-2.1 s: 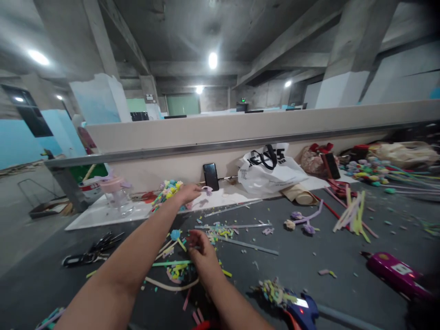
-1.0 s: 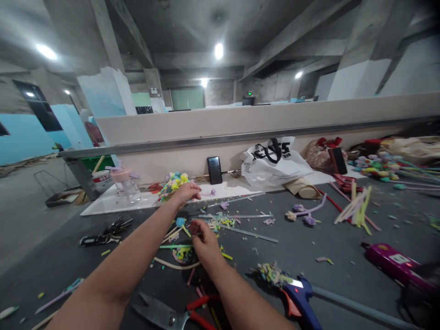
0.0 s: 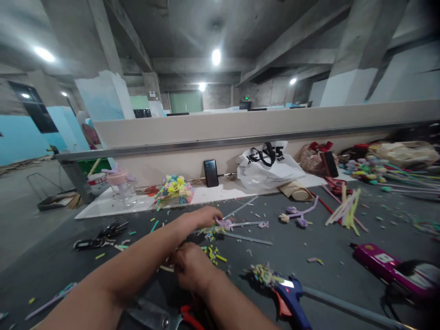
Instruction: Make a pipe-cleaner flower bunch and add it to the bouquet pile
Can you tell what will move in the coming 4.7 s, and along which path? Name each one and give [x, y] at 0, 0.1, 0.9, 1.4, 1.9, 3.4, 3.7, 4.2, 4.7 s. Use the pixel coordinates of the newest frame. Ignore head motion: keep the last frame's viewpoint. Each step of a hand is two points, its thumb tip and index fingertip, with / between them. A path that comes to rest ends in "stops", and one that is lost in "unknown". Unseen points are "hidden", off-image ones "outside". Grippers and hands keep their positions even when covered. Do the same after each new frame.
blue pipe-cleaner flower: [175, 224] [175, 224] [175, 224] [175, 224] [175, 224] [162, 223] [155, 231] [145, 205] [142, 205]
lilac pipe-cleaner flower: [225, 224] [216, 215] [198, 217] stops
left hand: [221, 220]/[221, 218] [214, 214]/[214, 212] [96, 296]/[103, 293] unknown

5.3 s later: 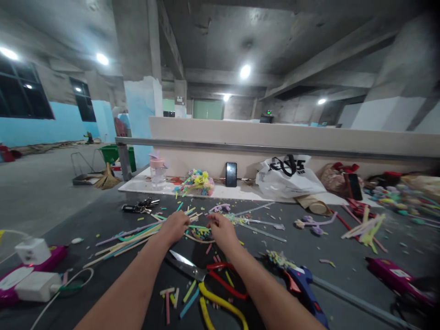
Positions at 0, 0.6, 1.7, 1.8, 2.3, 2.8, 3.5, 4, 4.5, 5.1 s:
mint green pipe cleaner: [198, 227] [205, 223] [196, 205] [196, 208] [225, 179] [206, 183] [201, 196] [202, 191] [199, 193] [198, 196]
left hand: [186, 226]/[188, 227] [192, 227]/[196, 226] [205, 211]/[206, 217] [200, 208]/[201, 213] [166, 195]/[167, 198] [209, 218]/[211, 219] [208, 217]/[204, 226] [209, 219]/[207, 226] [207, 217]/[208, 220] [208, 219]/[215, 211]
right hand: [214, 225]/[207, 219] [221, 226]/[214, 223] [210, 232]/[210, 243] [209, 232]/[208, 244] [223, 214]/[219, 217] [212, 221]/[211, 232] [206, 232]/[208, 239] [209, 231]/[210, 238] [219, 221]/[215, 223] [219, 224]/[214, 224]

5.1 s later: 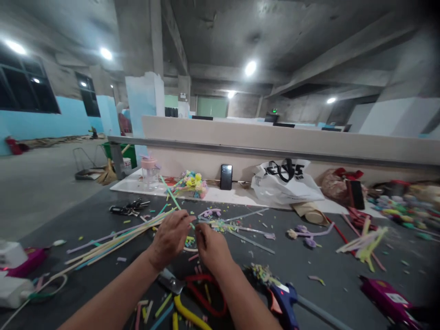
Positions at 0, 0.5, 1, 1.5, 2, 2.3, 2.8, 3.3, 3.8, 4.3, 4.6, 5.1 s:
mint green pipe cleaner: [177, 204] [196, 227] [206, 223] [228, 222] [230, 225] [231, 226] [228, 225] [226, 228] [227, 230] [229, 231] [225, 233] [224, 232]
left hand: [186, 228]/[194, 220] [187, 233]/[197, 229] [184, 232]/[196, 228] [183, 230]/[196, 221] [189, 234]/[196, 231] [193, 234]/[192, 238] [191, 235]/[188, 242] [188, 239]/[189, 242] [188, 239]/[188, 245] [190, 233]/[188, 238] [190, 229]/[188, 233] [190, 226]/[192, 224]
right hand: [198, 233]/[194, 233] [203, 225]/[204, 220] [234, 213]/[231, 215] [258, 230]/[257, 223] [203, 233]/[198, 234] [202, 232]/[199, 233] [199, 234]/[194, 237] [199, 231]/[196, 235] [202, 232]/[197, 233] [202, 230]/[196, 229] [197, 232]/[192, 233] [195, 234]/[190, 235]

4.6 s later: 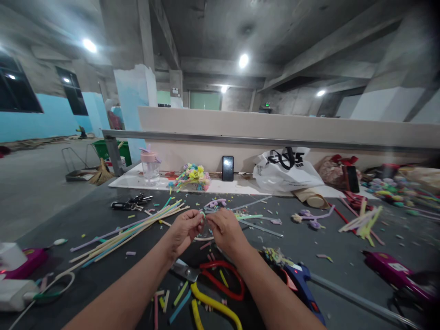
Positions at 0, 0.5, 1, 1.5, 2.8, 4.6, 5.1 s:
mint green pipe cleaner: [241, 218] [239, 218] [238, 220] [240, 219] [246, 237] [203, 272] [195, 277]
left hand: [205, 217]/[202, 221] [204, 214]/[205, 213] [204, 215]/[202, 220] [204, 214]/[203, 218] [202, 218]/[203, 223] [212, 216]/[217, 218] [213, 221]/[211, 228]
right hand: [211, 220]/[205, 221] [209, 222]/[204, 223] [209, 223]/[205, 226] [209, 222]/[206, 224] [209, 216]/[207, 218] [215, 211]/[211, 214] [214, 213]/[211, 216]

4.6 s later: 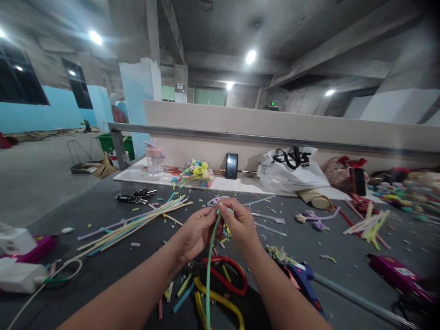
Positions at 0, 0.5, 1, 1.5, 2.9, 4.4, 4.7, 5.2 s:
mint green pipe cleaner: [209, 266] [201, 270] [206, 267] [220, 266] [223, 265] [198, 192] [181, 202] [176, 202]
left hand: [219, 211]/[224, 214] [220, 217]/[217, 223] [216, 213]/[215, 219] [212, 214]/[211, 214] [211, 210]/[210, 207] [204, 207]/[204, 213] [207, 220]/[206, 218] [210, 221]/[207, 221]
right hand: [222, 207]/[217, 209] [220, 209]/[217, 212] [218, 210]/[216, 211] [212, 216]/[211, 224] [214, 216]/[213, 219] [215, 233]/[211, 236] [215, 229]/[212, 233] [210, 224]/[214, 233]

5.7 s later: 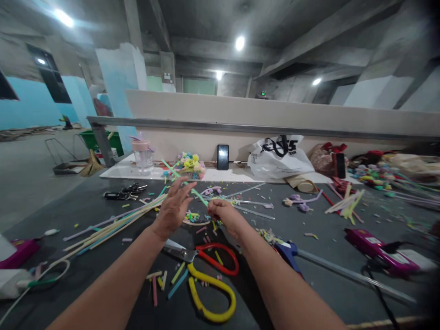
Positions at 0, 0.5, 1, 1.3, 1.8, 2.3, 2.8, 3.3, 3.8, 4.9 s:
mint green pipe cleaner: [188, 186] [198, 212] [205, 200] [207, 199] [209, 199] [208, 198] [201, 202] [200, 211] [204, 200] [202, 203]
left hand: [189, 198]/[195, 186] [195, 212]/[207, 202] [199, 211]/[204, 216] [199, 213]/[207, 209] [201, 203]/[203, 201] [208, 216]/[201, 227] [199, 198]/[197, 203] [200, 204]/[198, 205] [186, 190]/[183, 191] [204, 207]/[201, 208]
right hand: [207, 205]/[212, 212] [200, 218]/[202, 225] [205, 205]/[209, 212] [209, 204]/[211, 209] [214, 200]/[215, 206] [212, 201]/[211, 206] [206, 205]/[204, 211] [199, 212]/[202, 216] [206, 204]/[209, 210] [203, 209]/[208, 210]

